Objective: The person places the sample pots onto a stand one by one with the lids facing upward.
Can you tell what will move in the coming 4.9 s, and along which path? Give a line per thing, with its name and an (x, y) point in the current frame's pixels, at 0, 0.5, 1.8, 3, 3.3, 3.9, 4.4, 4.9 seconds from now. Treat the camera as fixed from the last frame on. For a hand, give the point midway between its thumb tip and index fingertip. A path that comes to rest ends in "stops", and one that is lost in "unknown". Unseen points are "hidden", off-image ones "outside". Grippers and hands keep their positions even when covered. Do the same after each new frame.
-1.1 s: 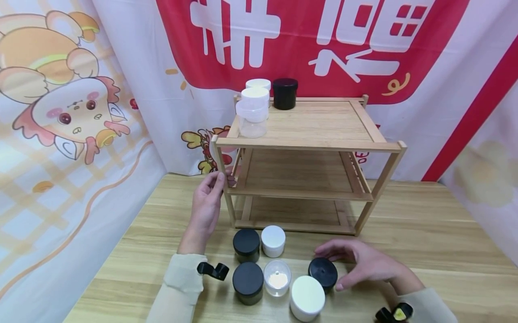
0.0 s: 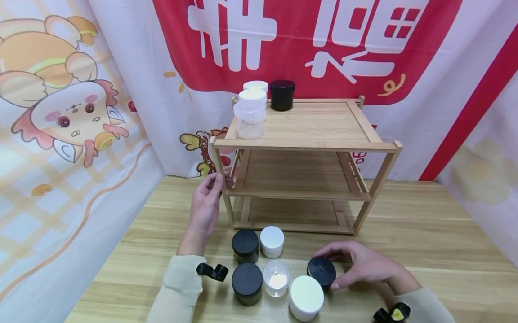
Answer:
black sample pot: (321, 272) (321, 266) (330, 237) (338, 212) (335, 206) (338, 190) (337, 188) (335, 184)
right hand: (320, 269) (320, 261) (330, 233) (337, 209) (334, 200) (337, 182) (339, 179) (335, 177)

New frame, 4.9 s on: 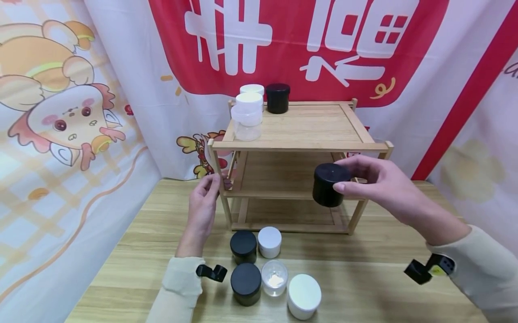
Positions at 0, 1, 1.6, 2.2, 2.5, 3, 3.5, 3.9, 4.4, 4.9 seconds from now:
black sample pot: (330, 184) (327, 157) (311, 134) (295, 128) (293, 127) (292, 125) (287, 118) (284, 115) (282, 112) (278, 110)
right hand: (330, 177) (328, 150) (311, 126) (294, 118) (292, 117) (291, 116) (285, 109) (283, 107) (282, 103) (278, 102)

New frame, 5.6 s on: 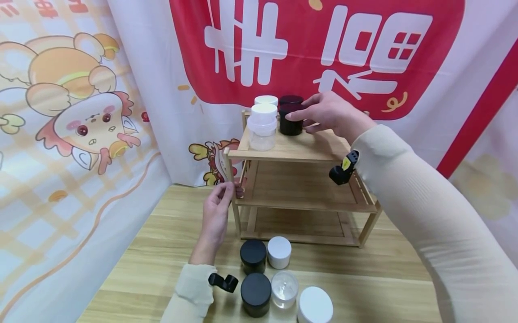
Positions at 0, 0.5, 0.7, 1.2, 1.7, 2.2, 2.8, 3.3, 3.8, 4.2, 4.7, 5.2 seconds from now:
right hand: (290, 111) (289, 111) (291, 113) (297, 117) (319, 123) (342, 131) (352, 170) (340, 204) (334, 230) (328, 246) (324, 263) (322, 279)

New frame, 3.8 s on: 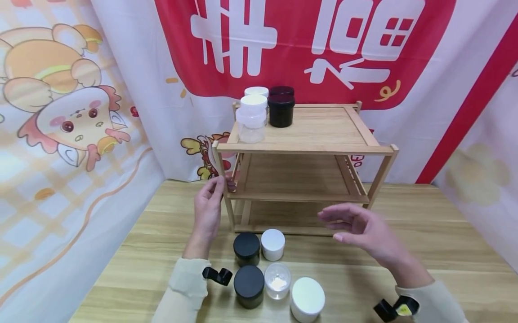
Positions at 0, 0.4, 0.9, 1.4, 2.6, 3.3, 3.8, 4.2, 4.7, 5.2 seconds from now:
large white sample pot: (308, 300) (308, 300) (308, 300) (308, 300) (307, 299) (307, 293) (306, 292) (307, 289) (312, 265) (317, 231)
right hand: (324, 223) (319, 239) (316, 255) (313, 271) (307, 290) (308, 286) (307, 289) (307, 286) (311, 261) (314, 227)

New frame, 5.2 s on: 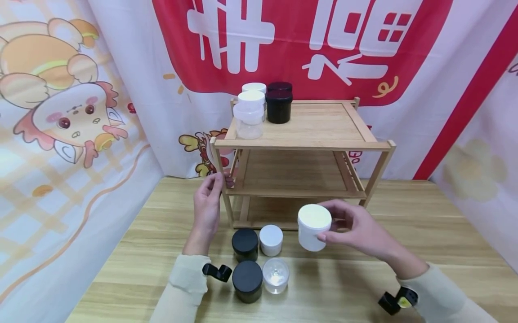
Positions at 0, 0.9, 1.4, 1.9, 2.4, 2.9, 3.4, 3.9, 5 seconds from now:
large white sample pot: (314, 227) (307, 197) (303, 173) (302, 145) (297, 130) (294, 123) (290, 120) (288, 118) (280, 115)
right hand: (312, 223) (307, 191) (303, 167) (302, 138) (297, 119) (294, 113) (290, 110) (288, 109) (281, 109)

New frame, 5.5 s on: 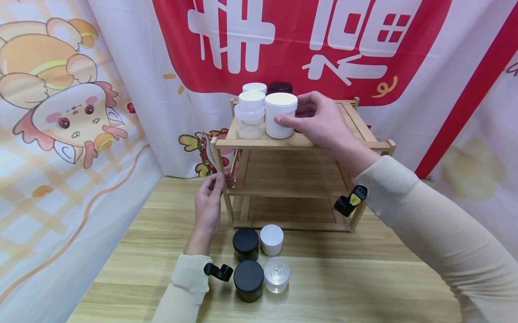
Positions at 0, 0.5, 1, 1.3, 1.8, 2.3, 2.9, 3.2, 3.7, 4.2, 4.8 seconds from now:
right hand: (283, 109) (303, 108) (326, 138) (327, 159) (310, 191) (293, 210) (279, 227) (274, 229) (269, 237) (268, 239) (273, 234)

